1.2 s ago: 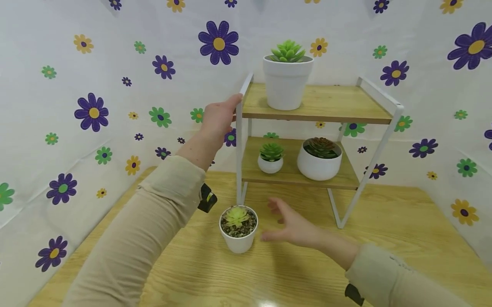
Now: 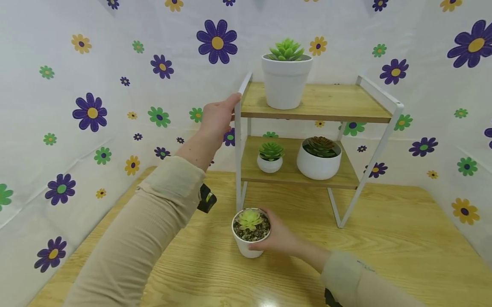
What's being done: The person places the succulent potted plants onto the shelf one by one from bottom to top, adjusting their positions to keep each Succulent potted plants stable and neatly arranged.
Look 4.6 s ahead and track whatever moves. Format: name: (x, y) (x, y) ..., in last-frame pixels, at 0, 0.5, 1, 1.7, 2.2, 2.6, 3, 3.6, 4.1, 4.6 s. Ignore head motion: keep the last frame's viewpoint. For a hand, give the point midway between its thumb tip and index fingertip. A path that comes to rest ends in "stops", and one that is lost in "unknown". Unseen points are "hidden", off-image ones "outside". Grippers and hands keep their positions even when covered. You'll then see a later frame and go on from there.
white pot with pale yellow-green succulent and pebbles: (251, 233) (287, 232) (307, 227) (335, 208) (362, 190) (385, 155) (396, 115) (387, 83) (371, 85) hidden
right hand: (246, 220) (280, 221) (299, 215) (326, 195) (351, 174) (374, 139) (383, 100) (382, 70) (366, 71) unknown

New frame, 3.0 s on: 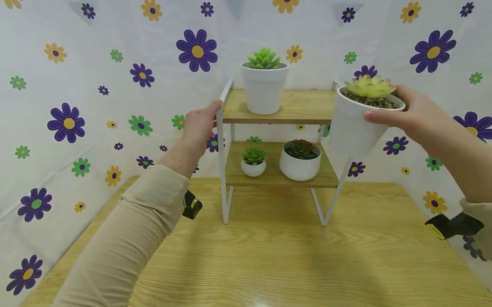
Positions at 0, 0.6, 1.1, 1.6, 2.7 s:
white pot with pale yellow-green succulent and pebbles: (364, 117) (355, 88) (342, 91) hidden (331, 85)
right hand: (354, 104) (351, 76) (337, 77) unknown

